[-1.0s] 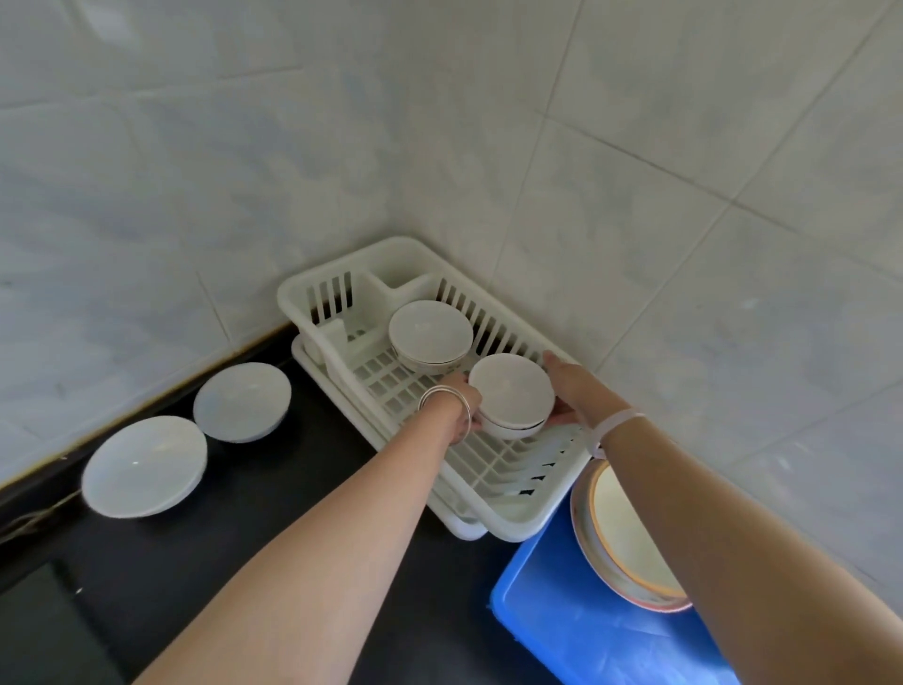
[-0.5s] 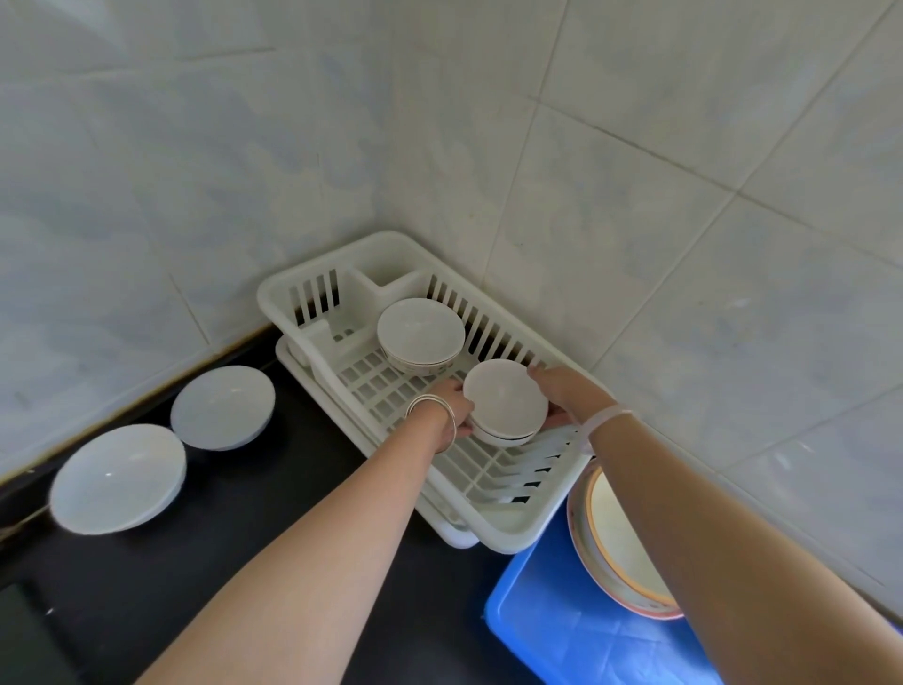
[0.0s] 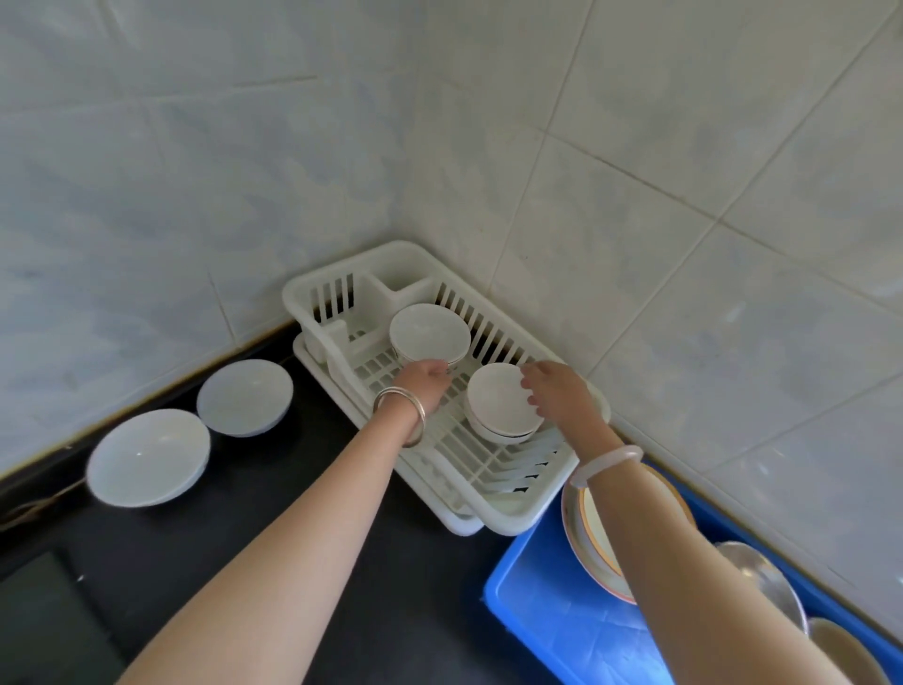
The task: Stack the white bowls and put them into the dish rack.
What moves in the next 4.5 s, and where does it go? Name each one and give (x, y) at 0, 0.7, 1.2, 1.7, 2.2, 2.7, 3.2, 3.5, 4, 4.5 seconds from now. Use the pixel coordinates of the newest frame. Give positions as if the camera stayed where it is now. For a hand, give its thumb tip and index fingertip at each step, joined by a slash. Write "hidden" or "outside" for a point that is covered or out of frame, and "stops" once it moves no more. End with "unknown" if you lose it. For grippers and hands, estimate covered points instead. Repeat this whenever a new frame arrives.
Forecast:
white bowl: (148, 458) (149, 456) (159, 457) (159, 467) (158, 465) (232, 399) (429, 373) (431, 394) (426, 406) (426, 406)
white bowl: (246, 397) (246, 397) (236, 384) (142, 448) (154, 451) (231, 387) (429, 363) (432, 384) (427, 398) (426, 398)
left hand: (444, 377)/(451, 367) (139, 490)/(90, 469) (116, 494)/(107, 464) (81, 478)/(102, 469) (101, 483)/(97, 463) (171, 403)/(164, 377) (386, 361)/(397, 344) (397, 377)/(409, 364) (392, 386)/(415, 376) (408, 358)/(405, 369)
right hand: (525, 367)/(514, 378) (266, 415)/(276, 426) (272, 406)/(263, 394) (196, 425)/(192, 438) (195, 438)/(199, 420) (282, 386)/(284, 366) (458, 385)/(466, 373) (450, 409)/(457, 407) (443, 425)/(448, 422) (470, 408)/(464, 419)

